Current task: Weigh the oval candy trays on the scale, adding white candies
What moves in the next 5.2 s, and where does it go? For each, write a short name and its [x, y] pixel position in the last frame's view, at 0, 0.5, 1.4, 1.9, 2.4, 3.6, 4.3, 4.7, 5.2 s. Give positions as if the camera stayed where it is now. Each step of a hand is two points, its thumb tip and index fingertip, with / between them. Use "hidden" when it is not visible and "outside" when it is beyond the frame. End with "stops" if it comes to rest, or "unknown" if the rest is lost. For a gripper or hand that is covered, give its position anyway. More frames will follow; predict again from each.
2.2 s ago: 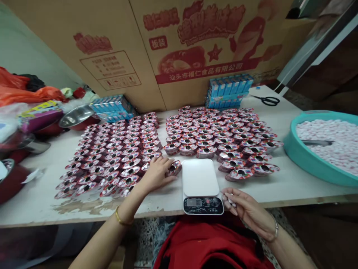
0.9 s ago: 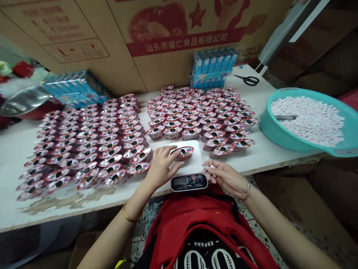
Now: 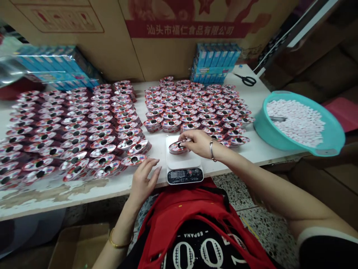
handful of white candies: hidden hidden hidden hidden hidden [191, 135] [202, 148] [195, 158] [190, 156]
left hand: [159, 168]/[160, 161] [160, 169]/[161, 163] [180, 162]/[181, 148] [171, 158]/[171, 147] [164, 167]/[165, 159] [160, 169]/[161, 164] [161, 168]/[161, 160] [186, 151]/[186, 140] [180, 152]/[180, 142]
right hand: [183, 143]/[180, 144] [182, 140]/[176, 140] [192, 150]/[185, 151] [184, 136]/[178, 131] [276, 132]/[277, 133] [184, 139]/[184, 132] [202, 145]/[200, 142] [195, 150]/[191, 153] [190, 150]/[187, 150]

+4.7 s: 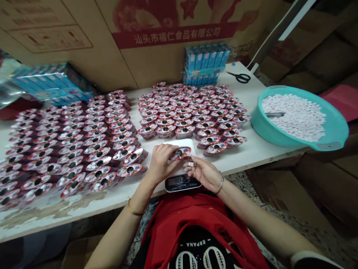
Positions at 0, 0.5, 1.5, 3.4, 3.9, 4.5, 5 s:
oval candy tray: [180, 153] [176, 156] [178, 153] [136, 83] [145, 91] stops
oval candy tray: [116, 93] [116, 93] [116, 93] hidden [119, 101] [127, 80] [183, 153]
handful of white candies: [190, 164] [185, 163] [197, 168] hidden hidden [202, 158] [211, 177]
left hand: [181, 158]/[180, 147] [175, 159]/[174, 149] [157, 149]/[160, 145] [139, 85]/[138, 80] [123, 94]/[117, 90] [132, 85]/[129, 76] [188, 159]/[187, 144]
right hand: [190, 156]/[186, 160] [185, 156]/[182, 157] [196, 162]/[195, 161] unknown

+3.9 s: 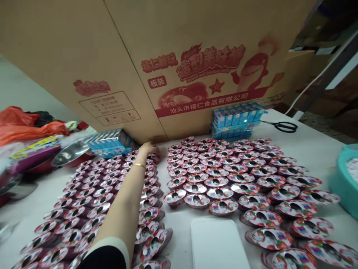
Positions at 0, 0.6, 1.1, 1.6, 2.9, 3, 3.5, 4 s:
oval candy tray: [154, 152] [165, 143] [233, 260] [229, 259] [229, 259] [229, 259] [229, 259] [233, 263]
left hand: [158, 148]/[154, 143] [168, 149]/[167, 140] outside/[240, 247] outside outside outside outside/[212, 260] outside

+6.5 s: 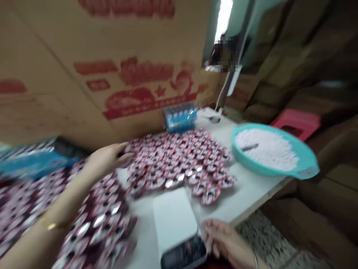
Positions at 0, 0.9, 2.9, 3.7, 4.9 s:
oval candy tray: [126, 152] [172, 221] stops
left hand: [135, 150]/[131, 148] [145, 257]/[144, 242] outside/[147, 255] outside outside
right hand: [203, 235]/[201, 240] [206, 257]/[210, 262] [254, 147]/[254, 148] [173, 217]/[168, 216] [169, 219]/[170, 220]

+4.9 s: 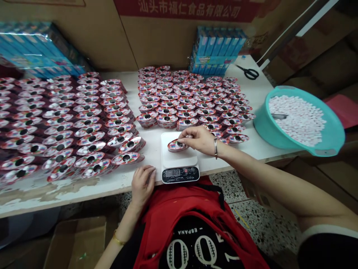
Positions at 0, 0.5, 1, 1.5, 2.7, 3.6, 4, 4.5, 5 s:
left hand: [154, 173]/[156, 169] [154, 173]/[156, 169] [155, 173]/[157, 169] [155, 173]/[156, 169] [156, 172]/[156, 169] [167, 158]/[167, 151] [164, 157]/[164, 149] [178, 152]/[177, 137] [160, 142]/[159, 134]
right hand: [180, 139]/[179, 141] [183, 141]/[176, 137] [190, 135]/[186, 131] [179, 135]/[175, 133] unknown

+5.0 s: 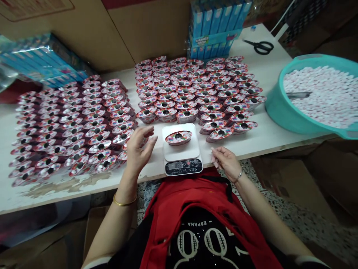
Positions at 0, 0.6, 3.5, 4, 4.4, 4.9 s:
oval candy tray: [178, 137] [179, 137] [129, 68] stops
oval candy tray: [111, 83] [111, 83] [181, 135] stops
handful of white candies: hidden hidden hidden [321, 101] [271, 111] [192, 128]
left hand: [156, 137]/[155, 128] [185, 147]/[180, 122] [188, 134]/[182, 121] [160, 142]/[157, 137] [172, 151]/[173, 136] [180, 148]/[179, 132]
right hand: [212, 148]/[216, 154] [210, 147]/[214, 154] [285, 109]/[289, 110] [329, 93]/[324, 98] unknown

